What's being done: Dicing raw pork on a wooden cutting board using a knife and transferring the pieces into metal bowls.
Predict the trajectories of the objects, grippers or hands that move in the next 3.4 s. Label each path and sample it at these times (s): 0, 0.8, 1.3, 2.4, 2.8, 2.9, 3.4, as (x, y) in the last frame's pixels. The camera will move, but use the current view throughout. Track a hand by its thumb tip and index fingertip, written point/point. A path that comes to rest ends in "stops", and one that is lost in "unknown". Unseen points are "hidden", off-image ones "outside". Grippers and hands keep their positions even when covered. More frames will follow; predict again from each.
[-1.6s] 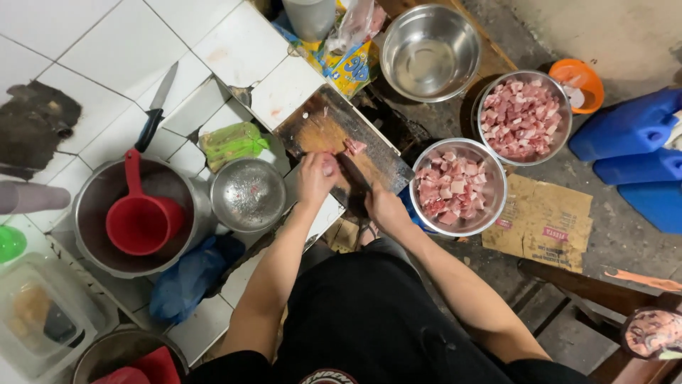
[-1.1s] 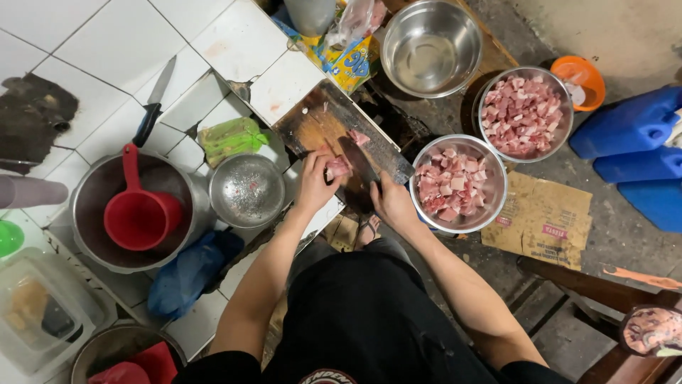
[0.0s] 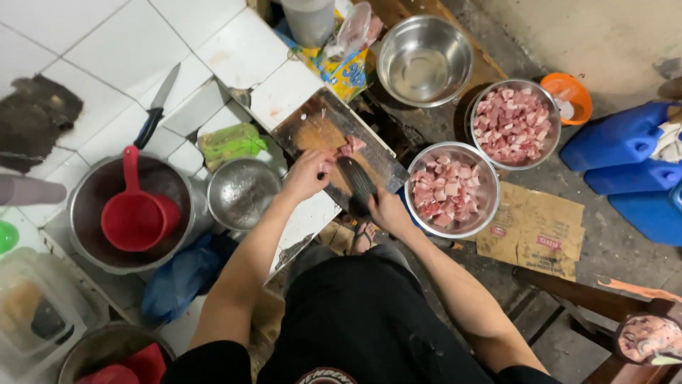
cleaver with black handle: (356, 179) (336, 169) (336, 171) (369, 178) (464, 193) (486, 199) (379, 164)
handful of pork pieces: (337, 155) (340, 156) (347, 148) (348, 163) (448, 185) hidden hidden
left hand: (326, 175)/(330, 160) (327, 176)/(323, 172) (310, 157)/(304, 156) (351, 179)/(346, 150) (437, 190)/(439, 154) (429, 185)/(436, 154) (344, 182)/(341, 166)
right hand: (369, 196)/(374, 195) (349, 189)/(355, 184) (352, 186)/(357, 179) (373, 192)/(373, 192) (459, 212)/(463, 211) (476, 221)/(482, 220) (392, 195)/(395, 187)

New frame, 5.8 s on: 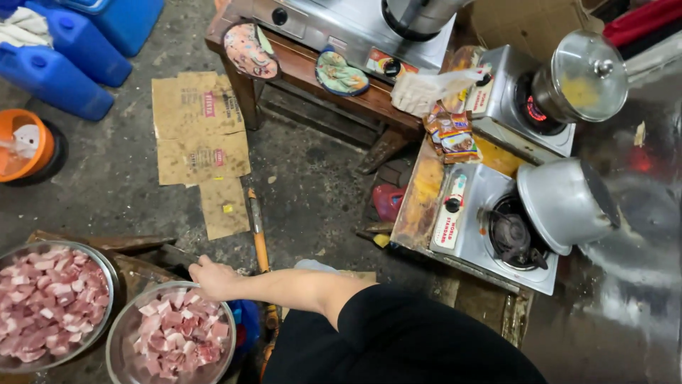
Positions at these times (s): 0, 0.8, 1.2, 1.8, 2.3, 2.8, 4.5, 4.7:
steel bowl of diced pork: (173, 336) (174, 348) (187, 329) (183, 282) (137, 293) outside (8, 283) (8, 283)
right hand: (195, 292)/(198, 281) (191, 306)/(206, 290) (211, 293)/(216, 287) (215, 249)/(228, 242) (181, 268)/(192, 262) (54, 264)/(64, 255) unknown

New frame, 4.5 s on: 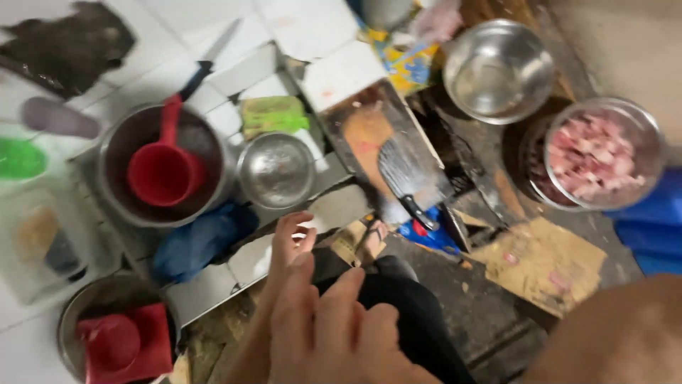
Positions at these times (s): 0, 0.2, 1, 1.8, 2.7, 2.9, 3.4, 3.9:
empty steel bowl: (498, 71) (498, 71) (496, 73) (512, 59) (505, 219) (497, 220) stops
green plastic bag: (274, 115) (274, 115) (274, 115) (274, 115) (274, 115) (274, 115) (276, 101) (237, 69)
left hand: (312, 229)/(311, 218) (313, 232)/(313, 219) (296, 263)/(288, 255) (312, 242)/(306, 231) (287, 172)/(288, 169) (283, 131)/(284, 124) (261, 98)/(264, 92) (227, 71)/(224, 74)

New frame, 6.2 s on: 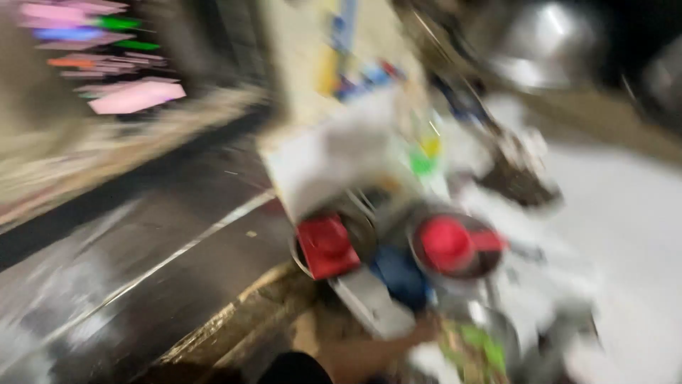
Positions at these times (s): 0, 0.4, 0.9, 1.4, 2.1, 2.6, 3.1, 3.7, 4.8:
green plastic bag: (474, 347) (403, 212) (423, 207) (419, 217) (401, 182) (391, 182) (391, 158) (398, 185) (470, 317)
slab of raw pork: hidden (397, 219) (420, 216) (438, 220) (415, 173) (416, 177) (415, 177) (422, 182) (422, 182)
left hand: (445, 368)/(449, 374) (372, 217)/(375, 211) (397, 220)/(405, 206) (409, 216)/(424, 203) (390, 186)/(396, 174) (377, 181)/(385, 171) (386, 158)/(392, 145) (389, 193)/(396, 177) (366, 213)/(369, 208)
right hand: (483, 364)/(486, 351) (408, 231)/(420, 226) (403, 223)/(427, 210) (420, 223)/(426, 224) (417, 200)/(419, 192) (414, 189)/(430, 185) (422, 195)/(424, 185) (400, 194)/(406, 181) (456, 311)/(477, 318)

